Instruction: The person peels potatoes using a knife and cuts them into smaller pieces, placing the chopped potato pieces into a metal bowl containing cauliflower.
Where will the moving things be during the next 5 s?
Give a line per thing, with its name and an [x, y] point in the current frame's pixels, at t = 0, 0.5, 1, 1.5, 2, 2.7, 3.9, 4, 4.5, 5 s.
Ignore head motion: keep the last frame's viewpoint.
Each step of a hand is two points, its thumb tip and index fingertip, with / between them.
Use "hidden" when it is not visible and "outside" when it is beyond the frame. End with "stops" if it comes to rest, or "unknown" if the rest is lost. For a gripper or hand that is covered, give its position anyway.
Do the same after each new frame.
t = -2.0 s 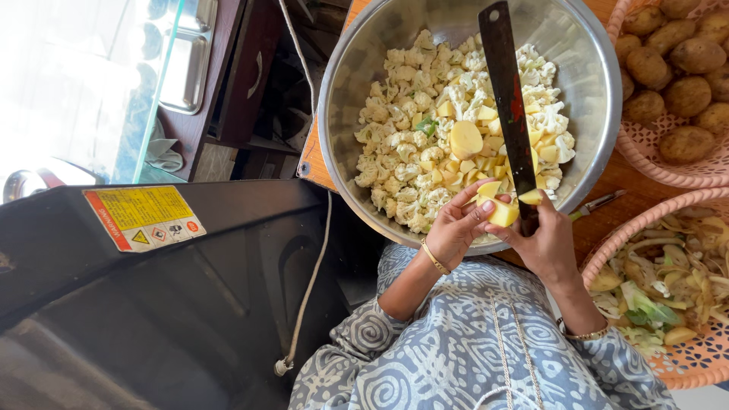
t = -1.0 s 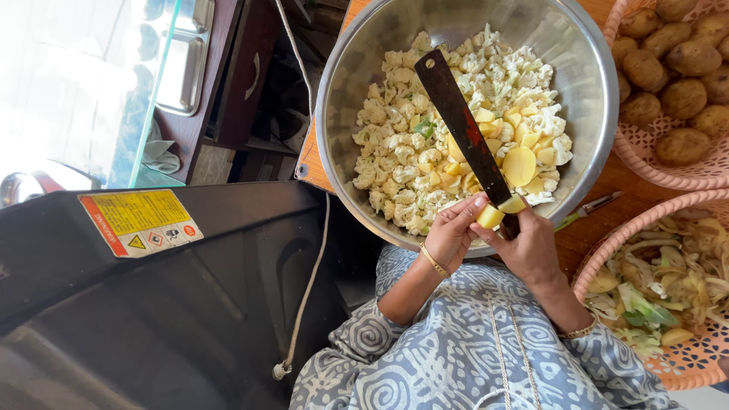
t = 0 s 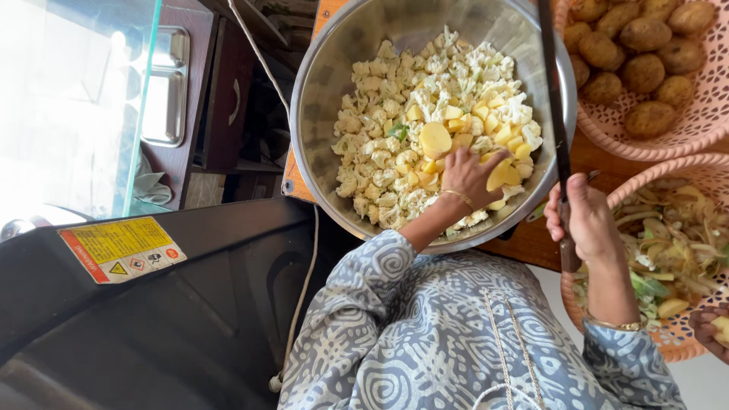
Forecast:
long black knife: [557, 120] [472, 126] [437, 143] [465, 124] [456, 121] [439, 150] [428, 150] [445, 130] [433, 147] [428, 135]
peeled potato piece: [502, 174] [476, 203] [456, 193] [461, 197] [460, 198] [464, 214] [456, 220] [450, 205] [457, 197] [463, 198]
left hand: [500, 192]/[508, 152] [489, 227]/[494, 185] [416, 169]/[449, 145] [459, 186]/[463, 175] [458, 186]/[465, 174] [465, 189]/[478, 182] [458, 191]/[467, 182] [442, 188]/[443, 169] [448, 195]/[455, 175] [451, 199]/[453, 187]
right hand: [587, 174]/[554, 201] [479, 215]/[509, 187] [466, 214]/[464, 227] [471, 212]/[494, 185] [467, 208]/[488, 184] [473, 205]/[481, 199] [466, 211]/[471, 205] [479, 199]/[473, 207] [467, 207]/[472, 194] [462, 208]/[466, 202]

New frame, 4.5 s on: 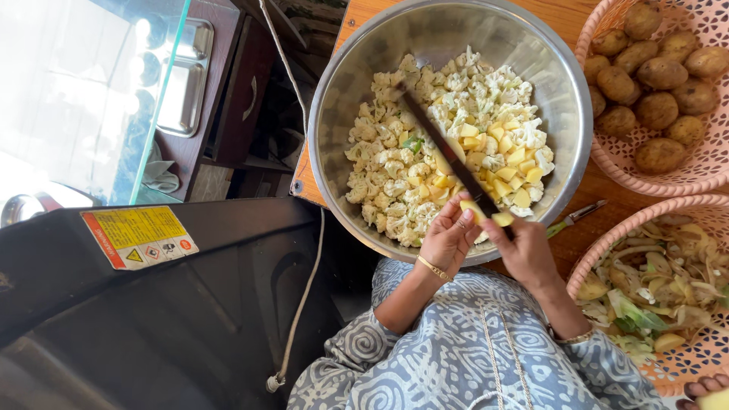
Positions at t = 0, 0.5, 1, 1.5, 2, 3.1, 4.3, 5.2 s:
long black knife: [454, 162] [450, 150] [461, 148] [513, 139] [505, 139] [444, 174] [459, 171] [445, 178]
peeled potato half: [450, 155] [450, 155] [450, 155] [457, 151] [494, 196] [487, 190] [489, 203] [488, 219]
left hand: [466, 210]/[474, 191] [468, 214]/[471, 202] [472, 219]/[477, 202] [476, 161]/[445, 126] [492, 208]/[500, 169] [465, 203]/[470, 182] [475, 201]/[491, 182] [474, 203]/[487, 194]
right hand: [485, 224]/[488, 211] [479, 225]/[483, 219] [475, 231]/[484, 209] [541, 197]/[518, 221] [501, 223]/[527, 212] [485, 213]/[481, 251] [506, 223]/[501, 258] [480, 231]/[498, 214]

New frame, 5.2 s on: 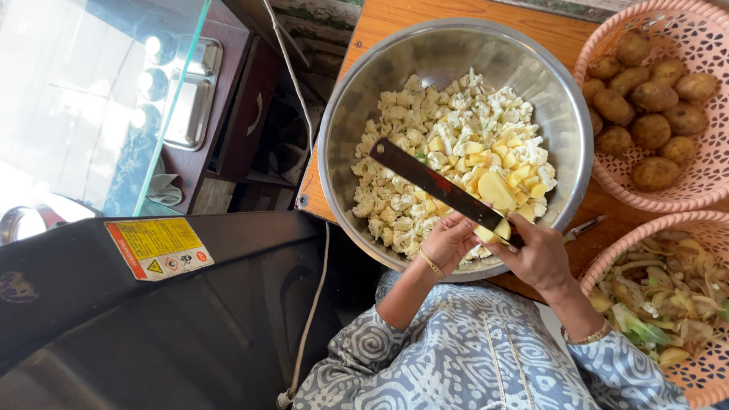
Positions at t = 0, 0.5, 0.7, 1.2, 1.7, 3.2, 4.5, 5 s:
long black knife: [447, 191] [477, 147] [460, 161] [466, 155] [423, 193] [702, 234] [642, 263] [682, 237]
peeled potato half: [490, 230] [477, 218] [485, 228] [473, 220] [479, 229] hidden hidden hidden
peeled potato piece: [496, 189] [496, 189] [496, 189] [496, 189] [496, 189] [707, 304] outside [695, 307]
left hand: [475, 215]/[487, 207] [459, 207]/[471, 200] [468, 218]/[479, 215] [459, 212]/[471, 208] [455, 218]/[463, 210] [604, 321]/[674, 298] [621, 345]/[693, 320] [641, 339]/[652, 292]
right hand: [482, 242]/[499, 226] [487, 237]/[496, 236] [472, 244]/[492, 211] [467, 243]/[490, 217] [463, 242]/[475, 227] [617, 314]/[655, 301] [627, 340]/[607, 350] [607, 307]/[657, 295]

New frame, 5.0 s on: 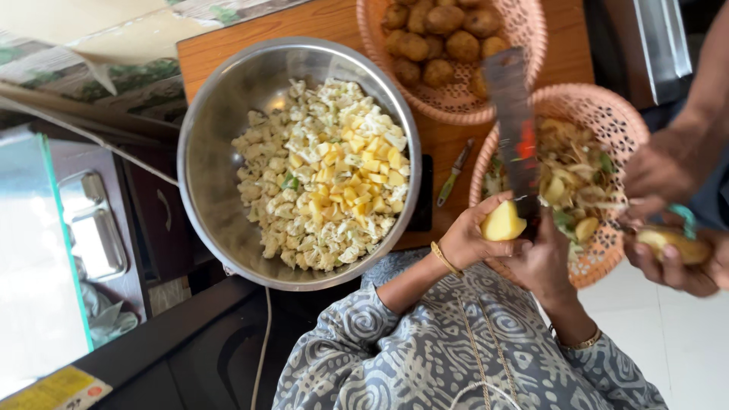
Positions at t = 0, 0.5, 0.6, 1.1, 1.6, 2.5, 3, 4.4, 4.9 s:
long black knife: [519, 142] [324, 221] [322, 236] [340, 136] [341, 156] [333, 190] [325, 188] [323, 194] [323, 179]
peeled potato piece: [502, 222] [402, 199] [394, 197] [368, 196] [371, 205] [370, 206] [370, 204] [392, 211] [389, 201]
left hand: [522, 252]/[523, 202] [334, 196]/[384, 167] [358, 188]/[376, 164] [373, 212]/[357, 166] [377, 218]/[364, 184] [371, 209]/[363, 180] [372, 206]/[365, 178] [362, 217]/[371, 205] [366, 213]/[375, 204]
right hand: [495, 234]/[525, 204] [397, 229]/[405, 228] [391, 229]/[410, 233] [386, 213]/[393, 177] [384, 232]/[384, 185] [381, 218]/[392, 212] [377, 220]/[391, 210] [371, 227]/[384, 218] [373, 224]/[384, 220]

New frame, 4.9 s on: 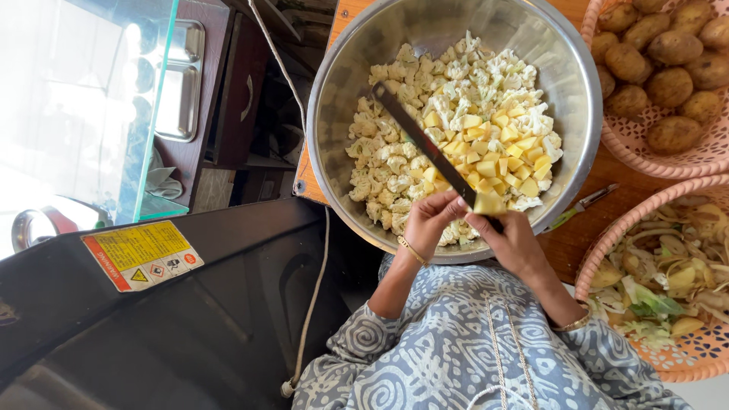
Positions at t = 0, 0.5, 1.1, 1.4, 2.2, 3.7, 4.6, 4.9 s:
long black knife: [434, 154] [618, 125] [701, 184] [728, 227] hidden [612, 192] [464, 140] [422, 160]
whole peeled potato: hidden hidden hidden hidden hidden [474, 113] [474, 238] [476, 222]
left hand: [461, 206]/[472, 201] [496, 207]/[520, 197] [434, 177]/[425, 135] [421, 189]/[424, 164] [513, 244]/[529, 213] [487, 130]/[471, 98] [492, 265]/[481, 207] [501, 235]/[483, 195]
right hand: [472, 222]/[474, 221] [620, 183]/[580, 217] [687, 249]/[638, 270] [719, 263]/[673, 286] [723, 212]/[689, 230] [648, 268]/[614, 274] [470, 249]/[501, 217] [468, 252]/[478, 233]

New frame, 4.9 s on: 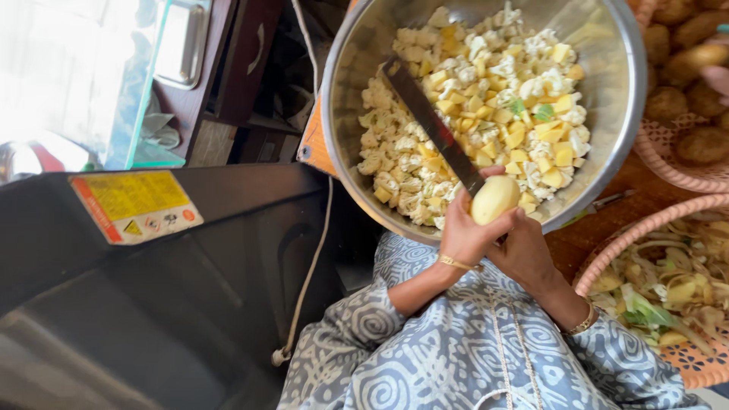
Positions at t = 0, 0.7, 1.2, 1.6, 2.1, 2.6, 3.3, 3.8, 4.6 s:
long black knife: [440, 133] [534, 102] [462, 132] [515, 118] [537, 108] [457, 143] [509, 115] [512, 117] [520, 108]
whole peeled potato: [494, 199] [503, 195] [502, 189] [531, 183] [511, 184] [518, 184] [503, 191] [505, 192] [514, 198]
left hand: [521, 214]/[505, 173] [494, 181]/[512, 170] [478, 170]/[504, 157] [522, 166]/[545, 157] [498, 173]/[510, 159] [493, 180]/[502, 163] [487, 178]/[504, 167] [492, 181]/[510, 172] [503, 186]/[520, 185]
right hand: [478, 233]/[490, 214] [490, 214]/[533, 179] [492, 210]/[504, 201] [532, 201]/[523, 228] [515, 214]/[554, 204] [498, 203]/[512, 183] [487, 213]/[527, 179] [486, 214]/[523, 188] [491, 209]/[527, 186]

